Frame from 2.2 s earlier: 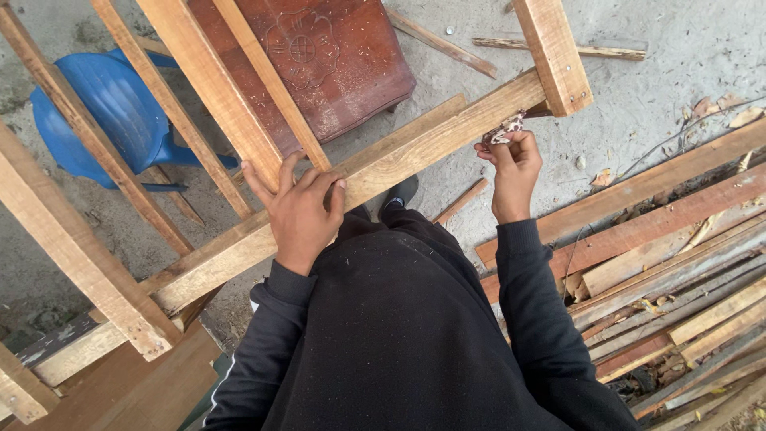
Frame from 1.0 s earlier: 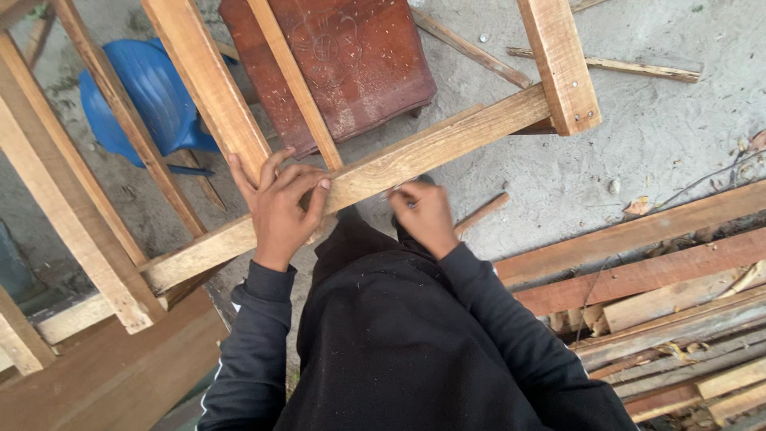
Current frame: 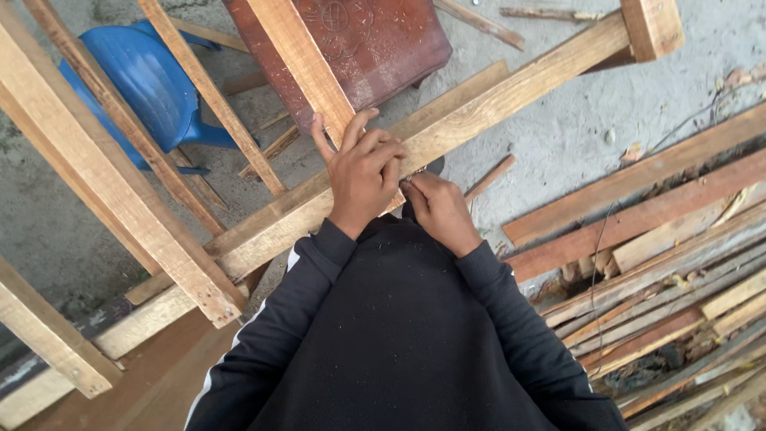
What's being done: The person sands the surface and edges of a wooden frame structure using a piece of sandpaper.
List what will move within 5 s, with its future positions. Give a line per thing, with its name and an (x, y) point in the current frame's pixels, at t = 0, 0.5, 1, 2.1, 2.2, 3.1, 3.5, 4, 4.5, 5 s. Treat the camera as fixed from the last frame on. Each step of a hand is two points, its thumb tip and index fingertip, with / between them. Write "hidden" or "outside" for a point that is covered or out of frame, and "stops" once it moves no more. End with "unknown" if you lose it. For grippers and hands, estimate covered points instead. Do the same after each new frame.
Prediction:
worn maroon and white sandpaper piece: (408, 182) (424, 170) (423, 174) hidden hidden (419, 146) (428, 131) (413, 147) (452, 122) (399, 146)
left hand: (394, 151)/(403, 157) (393, 147)/(410, 147) (388, 149)/(408, 137) (378, 150)/(394, 146) (377, 150)/(393, 144) (376, 152)/(389, 145) (378, 150)/(391, 143) (377, 151)/(391, 146) (377, 151)/(390, 146) (372, 148)/(380, 136)
right hand: (408, 185)/(413, 188) (429, 168)/(426, 177) (425, 171)/(419, 182) (434, 128)/(435, 144) (430, 132)/(433, 146) (440, 117)/(446, 133) (419, 152)/(440, 126) (421, 148)/(420, 148) (445, 124)/(437, 118) (422, 147)/(415, 143)

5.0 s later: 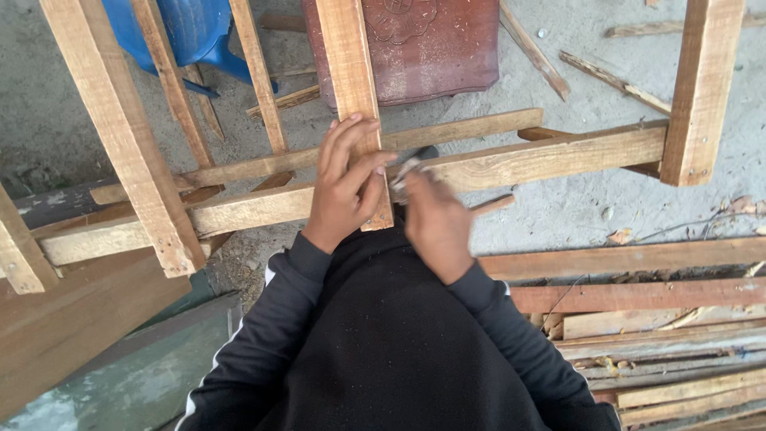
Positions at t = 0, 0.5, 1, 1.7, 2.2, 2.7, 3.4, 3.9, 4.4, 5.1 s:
worn maroon and white sandpaper piece: (407, 174) (375, 206) (347, 167) (297, 179) (220, 188) (227, 190) (233, 184) (241, 180) (231, 188) (221, 195)
left hand: (380, 167)/(392, 159) (363, 179)/(377, 167) (166, 172)/(171, 159) (155, 169)/(167, 161) (163, 167)/(176, 165) (162, 166)/(174, 167) stops
right hand: (429, 183)/(423, 177) (390, 211)/(393, 204) (338, 166)/(341, 145) (285, 191)/(295, 169) (201, 193)/(234, 197) (214, 204)/(243, 208) (218, 201)/(247, 191) (226, 189)/(268, 198) (213, 188)/(233, 197) (212, 206)/(245, 203)

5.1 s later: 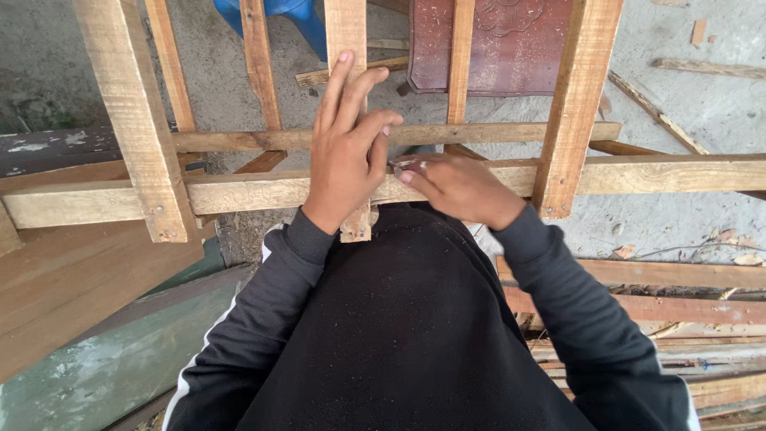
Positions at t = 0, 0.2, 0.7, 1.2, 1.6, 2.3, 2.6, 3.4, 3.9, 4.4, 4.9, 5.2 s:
worn maroon and white sandpaper piece: (405, 166) (457, 160) (434, 164) (481, 157) (423, 165) (469, 165) (509, 172) (504, 211) (479, 210) (447, 208) (500, 178) (502, 162)
left hand: (380, 128)/(394, 131) (378, 129)/(393, 132) (376, 129)/(394, 130) (376, 126)/(395, 128) (374, 127)/(394, 130) (416, 180)/(408, 176) (417, 177)/(413, 175) (426, 168)/(418, 168) (423, 164)/(417, 167) (423, 162)/(414, 164) (419, 161)/(412, 160) (418, 158)/(412, 160)
right hand: (408, 176)/(416, 178) (442, 170)/(466, 186) (424, 167)/(450, 193) (472, 163)/(497, 181) (417, 178)/(429, 193) (443, 180)/(450, 167) (475, 177)/(489, 156) (507, 219)/(505, 206) (495, 204)/(479, 200) (461, 201)/(445, 206) (455, 173)/(461, 161) (469, 172)/(473, 155)

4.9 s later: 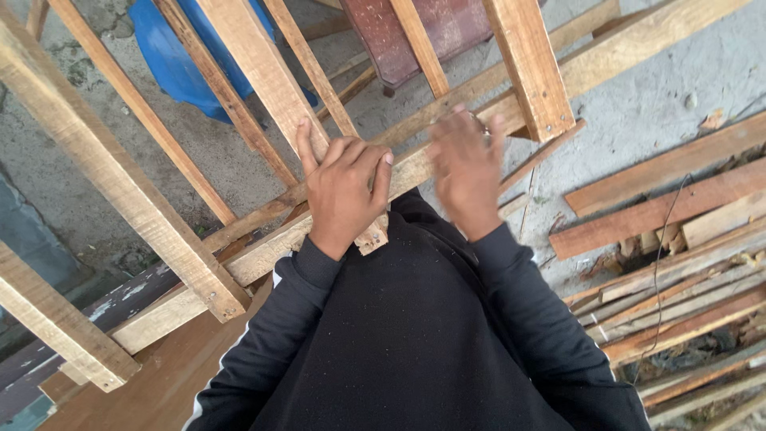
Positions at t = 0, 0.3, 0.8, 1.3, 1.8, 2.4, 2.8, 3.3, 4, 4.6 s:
worn maroon and white sandpaper piece: (476, 127) (468, 112) (389, 163) (354, 175) (319, 198) (303, 200) (305, 220) (304, 203) (267, 223) (250, 232)
left hand: (387, 153)/(384, 155) (383, 151)/(382, 155) (296, 199)/(302, 194) (230, 231)/(235, 227) (207, 244)/(214, 237) (202, 237)/(210, 229) (194, 238)/(207, 233) (193, 235)/(207, 231) (197, 235)/(211, 232) (198, 238)/(212, 235)
right hand: (431, 145)/(432, 131) (443, 137)/(438, 120) (382, 163)/(387, 156) (351, 177)/(343, 166) (321, 218)/(307, 174) (305, 211)/(297, 166) (302, 236)/(299, 195) (272, 235)/(285, 221) (265, 237)/(291, 240) (245, 259)/(255, 242)

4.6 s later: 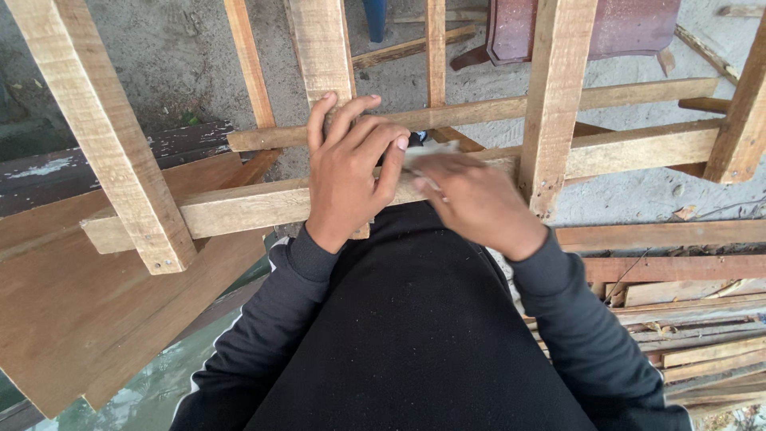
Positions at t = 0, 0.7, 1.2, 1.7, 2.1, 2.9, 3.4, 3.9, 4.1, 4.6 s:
worn maroon and white sandpaper piece: (431, 156) (443, 150) (464, 146) (442, 153) (412, 164) (488, 162) (486, 187) (481, 204) (483, 214) (473, 211)
left hand: (400, 139)/(403, 142) (394, 133)/(399, 136) (390, 154)/(393, 151) (382, 159)/(387, 157) (378, 162)/(382, 163) (388, 157)/(391, 159) stops
right hand: (419, 184)/(420, 168) (431, 174)/(444, 178) (434, 178)/(444, 170) (394, 176)/(402, 173) (395, 169)/(407, 169) (438, 186)/(452, 163) (476, 217)/(491, 196) (487, 205)/(483, 194) (468, 221)/(475, 213) (484, 209)/(487, 197)

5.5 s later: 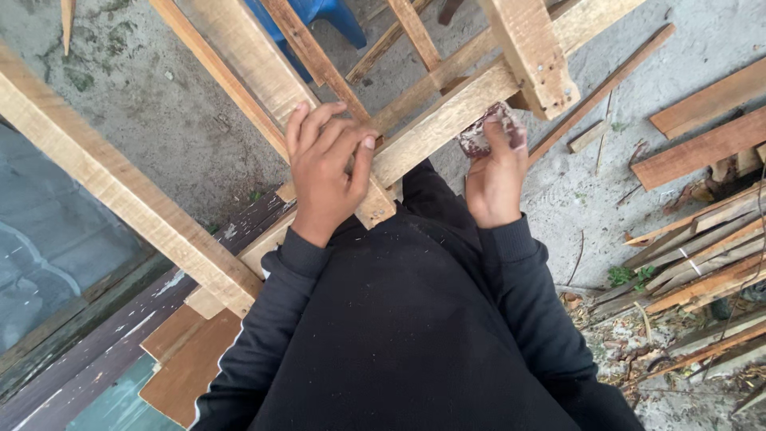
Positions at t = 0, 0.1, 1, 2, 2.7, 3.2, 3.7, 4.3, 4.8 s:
worn maroon and white sandpaper piece: (488, 132) (492, 132) (419, 120) (409, 144) (405, 142) (410, 133) (383, 133) (428, 101) (344, 177)
left hand: (370, 135)/(373, 136) (369, 136)/(373, 137) (369, 133)/(372, 134) (363, 133)/(369, 132) (367, 132)/(371, 132) (362, 133)/(370, 133) (363, 133)/(369, 128) (330, 175)/(337, 164) (235, 227)/(237, 217)
right hand: (492, 121)/(495, 110) (495, 122)/(495, 110) (419, 133)/(427, 92) (423, 173)/(421, 150) (407, 166)/(394, 129) (423, 125)/(418, 117) (395, 160)/(383, 124) (430, 131)/(417, 106) (349, 217)/(341, 171)

